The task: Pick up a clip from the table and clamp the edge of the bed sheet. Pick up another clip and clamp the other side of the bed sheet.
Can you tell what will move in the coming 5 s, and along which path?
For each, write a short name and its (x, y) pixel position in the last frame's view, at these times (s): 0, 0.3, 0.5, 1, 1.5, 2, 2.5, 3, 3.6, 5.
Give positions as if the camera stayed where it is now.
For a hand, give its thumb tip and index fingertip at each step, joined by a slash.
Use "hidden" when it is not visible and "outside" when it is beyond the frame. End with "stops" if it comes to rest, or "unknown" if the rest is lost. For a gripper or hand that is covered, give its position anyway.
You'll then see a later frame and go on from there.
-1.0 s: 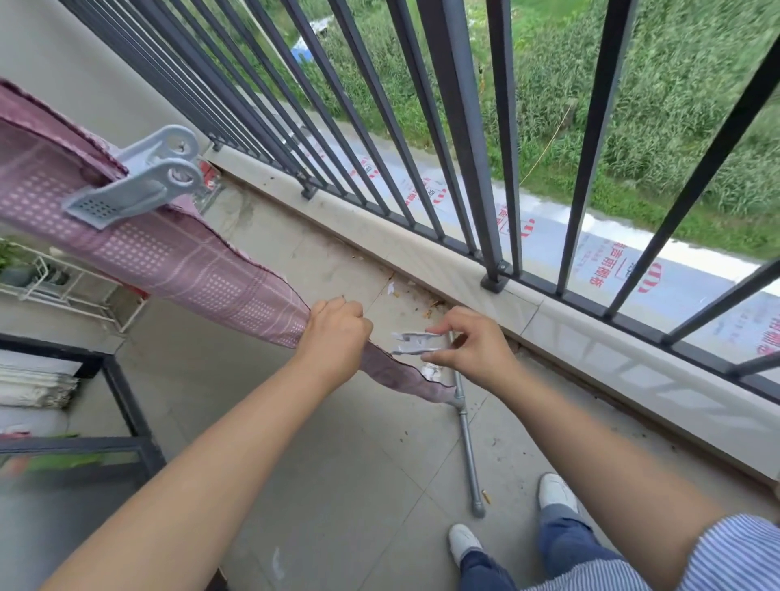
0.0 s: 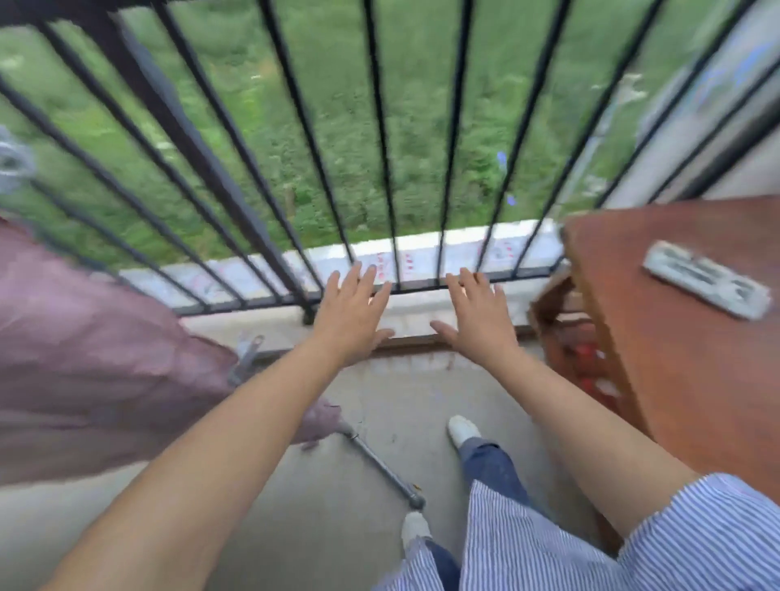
translucent gray plastic clip: hidden outside outside outside outside outside outside (538, 554) outside outside
translucent gray plastic clip: hidden outside outside outside outside outside outside (442, 577) outside hidden
left hand: (391, 326)/(385, 276) (644, 424)/(660, 362) outside outside outside outside outside (433, 573)/(424, 524) outside outside
right hand: (432, 320)/(451, 272) (745, 479)/outside outside outside outside outside outside (536, 580)/(548, 541) outside outside

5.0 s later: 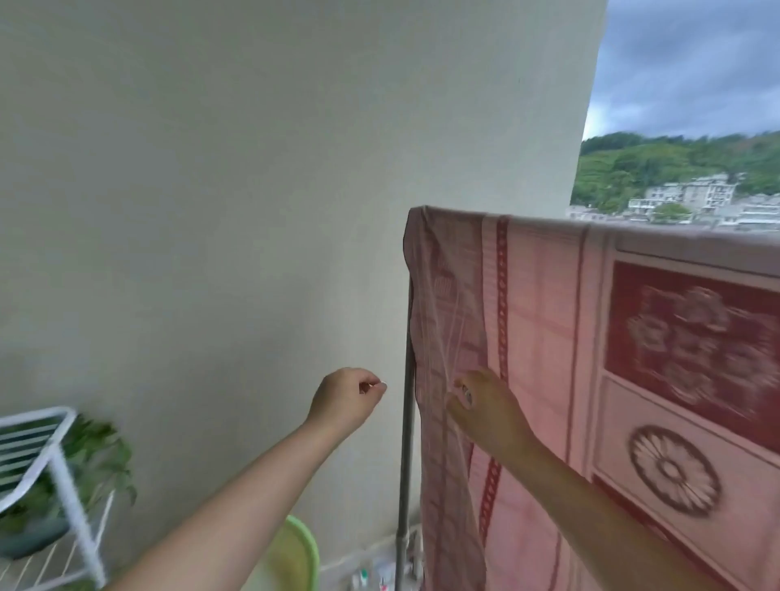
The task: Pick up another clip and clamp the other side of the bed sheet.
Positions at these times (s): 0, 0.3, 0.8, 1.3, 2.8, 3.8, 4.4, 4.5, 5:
translucent gray plastic clip: (466, 395) (449, 319) (443, 308) hidden (436, 336) (413, 274) (421, 267) stops
translucent gray plastic clip: hidden (370, 286) (370, 296) (370, 303) hidden hidden (356, 347) (350, 359) (363, 381)
pink patterned bed sheet: (597, 390) (597, 390) (461, 321) (444, 308) (448, 302) (445, 310) (460, 342) (456, 353) (429, 383)
left hand: (380, 377)/(379, 380) (400, 251)/(403, 254) (395, 227)/(397, 235) (408, 293)/(420, 293) (403, 282)/(412, 288) (398, 280)/(404, 284) (362, 352)/(368, 349) (360, 367)/(362, 360) (369, 401)/(371, 394)
right hand: (450, 387)/(454, 397) (427, 308)/(430, 308) (410, 288)/(418, 283) (407, 309)/(400, 288) (410, 315)/(405, 312) (385, 258)/(384, 261) (397, 367)/(397, 365) (399, 370)/(400, 372) (394, 371)/(400, 376)

